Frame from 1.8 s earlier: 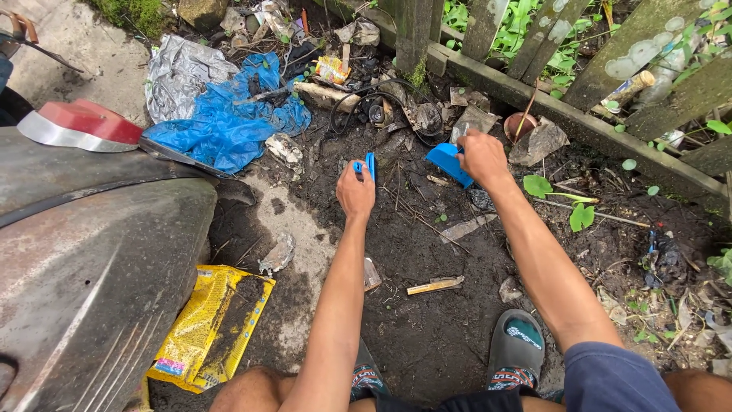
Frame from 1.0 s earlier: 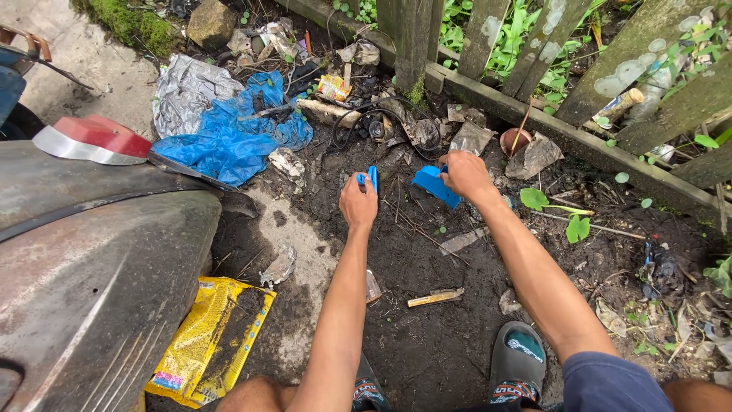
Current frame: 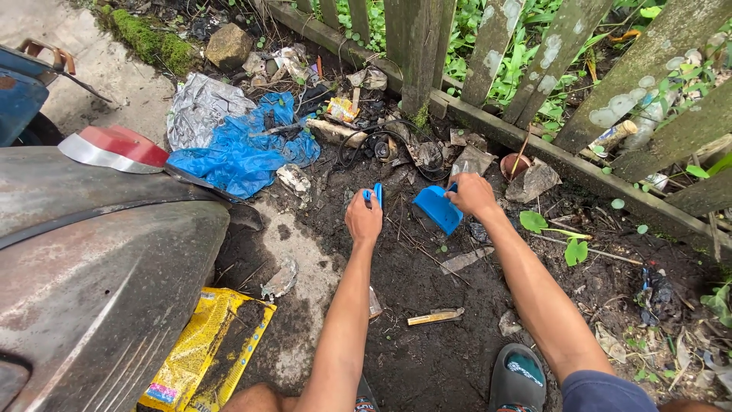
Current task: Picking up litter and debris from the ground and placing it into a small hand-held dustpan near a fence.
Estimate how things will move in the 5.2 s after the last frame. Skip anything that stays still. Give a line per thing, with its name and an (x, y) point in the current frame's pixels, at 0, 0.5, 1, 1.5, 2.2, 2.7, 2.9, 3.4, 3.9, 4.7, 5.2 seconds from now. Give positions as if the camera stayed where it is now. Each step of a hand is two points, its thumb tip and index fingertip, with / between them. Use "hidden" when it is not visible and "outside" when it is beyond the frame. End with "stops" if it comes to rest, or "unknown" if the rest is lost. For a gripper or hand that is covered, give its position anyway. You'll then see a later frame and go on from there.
small blue dustpan: (438, 208) (447, 178) (423, 188) (410, 202) (441, 198) (428, 210) (416, 215) (417, 209) (422, 198) (415, 218) (418, 218)
small blue hand brush: (376, 195) (377, 194) (377, 193) (375, 194) (376, 194) (383, 198) (388, 200) (395, 194) (385, 182) (388, 205) (399, 203)
left hand: (374, 197)/(373, 197) (373, 196)/(373, 195) (373, 195)/(373, 195) (372, 197)/(372, 196) (372, 197)/(372, 196) (378, 199)/(380, 199) (383, 199)/(386, 200) (390, 194)/(392, 193) (377, 183)/(382, 183) (389, 205)/(392, 207) (392, 199)/(394, 200)
right hand: (447, 198)/(449, 198) (461, 176)/(462, 174) (438, 185)/(440, 185) (427, 194)/(426, 194) (464, 190)/(464, 191) (455, 201)/(454, 202) (443, 207)/(441, 207) (443, 202)/(441, 203) (455, 194)/(451, 193) (443, 215)/(439, 213) (439, 219)/(437, 218)

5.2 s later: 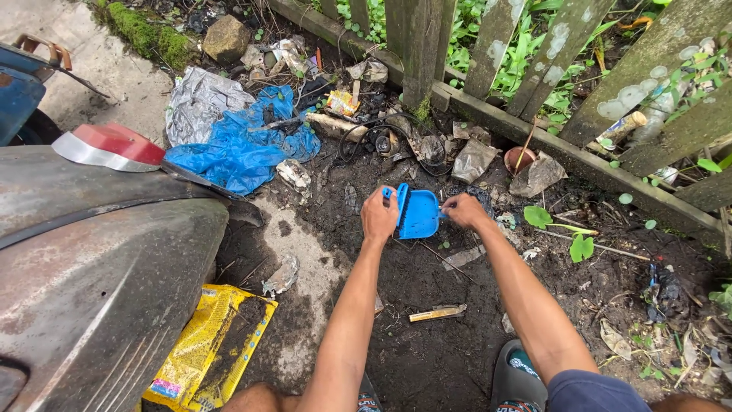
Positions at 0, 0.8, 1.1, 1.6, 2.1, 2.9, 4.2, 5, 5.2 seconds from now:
small blue dustpan: (420, 214) (439, 222) (428, 210) (432, 228) (408, 227) (429, 180) (378, 221) (416, 167) (415, 159)
small blue hand brush: (400, 199) (382, 196) (392, 202) (383, 198) (384, 198) (372, 188) (351, 193) (359, 193) (371, 210)
long thin twig: (439, 255) (439, 255) (423, 261) (421, 268) (393, 266) (398, 250) stops
left hand: (394, 196)/(396, 196) (380, 199)/(381, 198) (392, 205)/(389, 204) (382, 201)/(380, 201) (378, 199)/(381, 202) (368, 190)/(368, 189) (345, 194)/(347, 194) (354, 195)/(355, 196) (364, 199)/(363, 203)
right hand: (442, 215)/(439, 214) (466, 213)/(461, 211) (461, 208)/(455, 207) (460, 216)/(455, 217) (440, 225)/(434, 225) (458, 186)/(452, 178) (391, 219)/(392, 221) (440, 170)/(430, 169) (441, 165)/(432, 164)

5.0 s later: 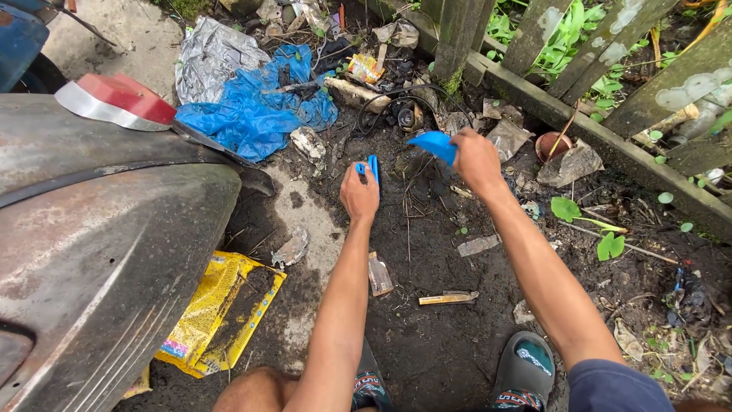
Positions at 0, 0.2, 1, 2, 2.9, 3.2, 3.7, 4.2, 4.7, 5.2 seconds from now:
small blue dustpan: (435, 145) (434, 137) (443, 155) (451, 151) (454, 154) (449, 158) (447, 162) (445, 163) (449, 164) (442, 166)
small blue hand brush: (372, 169) (383, 188) (397, 189) (387, 180) (384, 170) (383, 168) (384, 166) (383, 167) (413, 175) (396, 157)
left hand: (366, 171)/(367, 171) (377, 176)/(376, 179) (387, 180)/(388, 183) (384, 174)/(382, 177) (386, 174)/(382, 170) (387, 171)/(383, 172) (387, 170)/(383, 169) (386, 172)/(383, 171) (403, 165)/(404, 168) (392, 162)/(394, 160)
right hand: (461, 151)/(450, 149) (462, 146)/(453, 143) (466, 155)/(454, 151) (479, 154)/(473, 147) (481, 158)/(478, 151) (477, 161)/(474, 154) (476, 166)/(472, 159) (466, 173)/(470, 172) stops

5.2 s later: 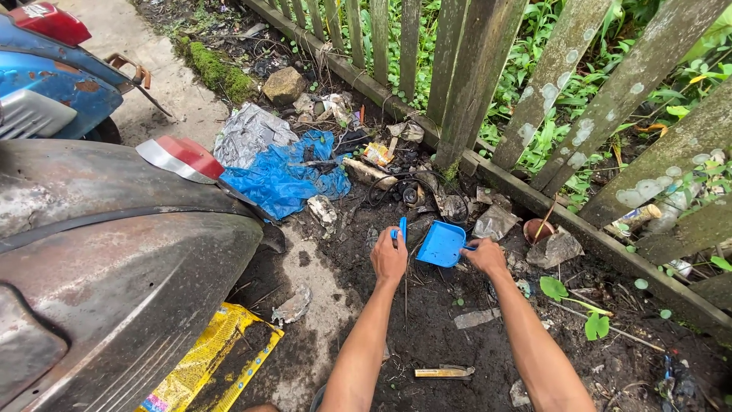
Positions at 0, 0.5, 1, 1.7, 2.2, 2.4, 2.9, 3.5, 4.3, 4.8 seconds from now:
small blue dustpan: (441, 244) (439, 245) (440, 244) (439, 214) (441, 210) (442, 209) (449, 216) (450, 206) stops
small blue hand brush: (401, 230) (394, 219) (417, 239) (436, 222) (441, 214) (442, 211) (443, 203) (383, 195) (380, 243) (396, 244)
long thin twig: (406, 293) (406, 278) (437, 244) (397, 261) (392, 239) (393, 235) (449, 209) (435, 212) (449, 194) (448, 196)
left hand: (398, 234)/(399, 233) (392, 226)/(394, 222) (421, 237)/(422, 236) (441, 235)/(448, 228) (444, 233)/(450, 225) (442, 228)/(450, 219) (438, 211)/(444, 203) (378, 197)/(381, 194) (366, 226)/(366, 235) (380, 240)/(382, 243)
right hand: (461, 254)/(463, 252) (456, 255)/(460, 252) (452, 253)/(455, 251) (452, 235)/(456, 236) (455, 231)/(457, 232) (455, 229)/(457, 231) (456, 229)/(458, 232) (464, 222)/(467, 223) stops

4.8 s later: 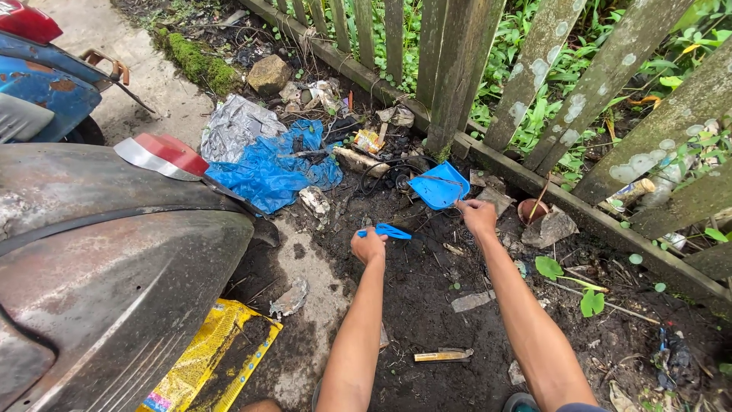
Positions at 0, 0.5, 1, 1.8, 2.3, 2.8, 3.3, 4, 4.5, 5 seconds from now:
small blue dustpan: (440, 185) (441, 205) (435, 215) (435, 217) (433, 224) (431, 224) (430, 225) (431, 224) (439, 220) (434, 225)
small blue hand brush: (390, 231) (383, 213) (408, 222) (428, 223) (411, 202) (388, 208) (401, 200) (409, 209) (432, 224) (424, 193)
long thin twig: (439, 180) (433, 205) (431, 218) (430, 222) (430, 225) (428, 225) (424, 225) (426, 225) (429, 227) (432, 228)
left hand: (374, 228)/(375, 231) (371, 219)/(373, 214) (411, 220)/(414, 214) (427, 236)/(433, 229) (407, 215)/(410, 207) (386, 217)/(387, 210) (396, 214)/(400, 204) (414, 211)/(416, 208) (433, 224)/(436, 221) (419, 204)/(423, 199)
right hand: (453, 202)/(456, 205) (455, 217)/(460, 218) (449, 223)/(453, 222) (445, 229)/(449, 229) (447, 234)/(450, 235) stops

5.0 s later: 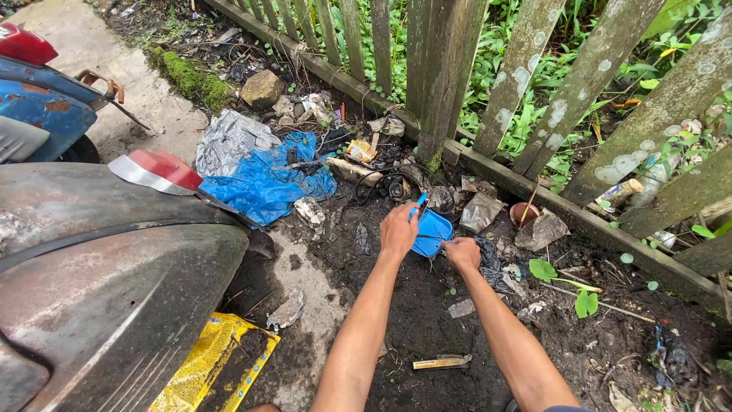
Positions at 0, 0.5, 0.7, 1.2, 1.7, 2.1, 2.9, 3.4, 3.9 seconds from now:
small blue dustpan: (431, 233) (434, 234) (436, 232) (433, 227) (432, 225) (435, 227) (421, 227) (423, 221) (426, 214)
small blue hand brush: (420, 203) (417, 228) (423, 229) (435, 238) (437, 236) (419, 204) (395, 224) (409, 227) (419, 224)
long thin twig: (429, 237) (432, 238) (436, 239) (439, 225) (438, 223) (433, 231) (417, 232) (422, 228) (426, 215)
left hand: (415, 214)/(419, 209) (418, 236)/(423, 230) (423, 240)/(428, 234) (435, 243)/(438, 238) (437, 240)/(441, 233) (417, 216)/(419, 210) (394, 230)/(395, 226) (410, 231)/(411, 222) (431, 241)/(436, 233)

